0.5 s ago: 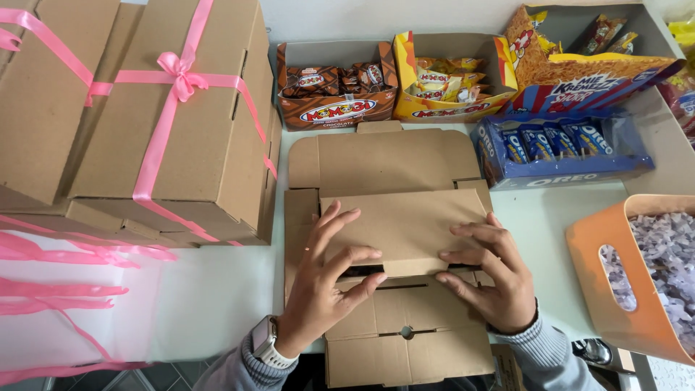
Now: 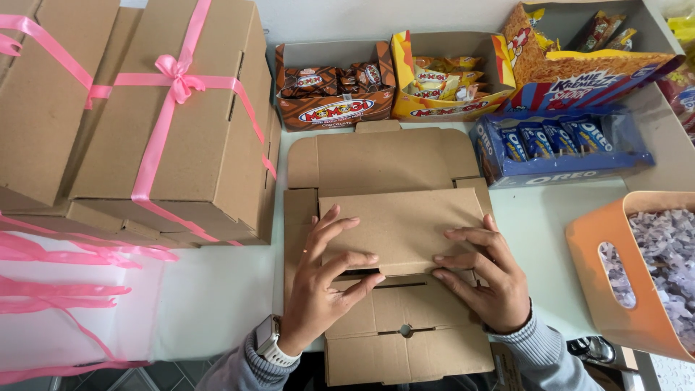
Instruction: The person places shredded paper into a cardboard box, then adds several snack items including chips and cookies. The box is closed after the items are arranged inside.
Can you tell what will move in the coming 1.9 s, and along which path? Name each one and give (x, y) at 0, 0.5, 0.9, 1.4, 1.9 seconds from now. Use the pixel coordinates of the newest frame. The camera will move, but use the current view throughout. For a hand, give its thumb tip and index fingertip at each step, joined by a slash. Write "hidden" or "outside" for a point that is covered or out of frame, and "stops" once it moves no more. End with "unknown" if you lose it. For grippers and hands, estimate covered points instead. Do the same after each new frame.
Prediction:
small brown cardboard box: (403, 231) (404, 230) (404, 231) (404, 231) (408, 206)
left hand: (379, 273)/(373, 265) (381, 268)/(372, 266) (384, 267)/(373, 273) (382, 275)/(365, 271) (364, 242)/(369, 243)
right hand: (436, 272)/(441, 261) (434, 268)/(441, 265) (395, 291)/(396, 256) (409, 277)/(432, 198) (456, 247)/(455, 200)

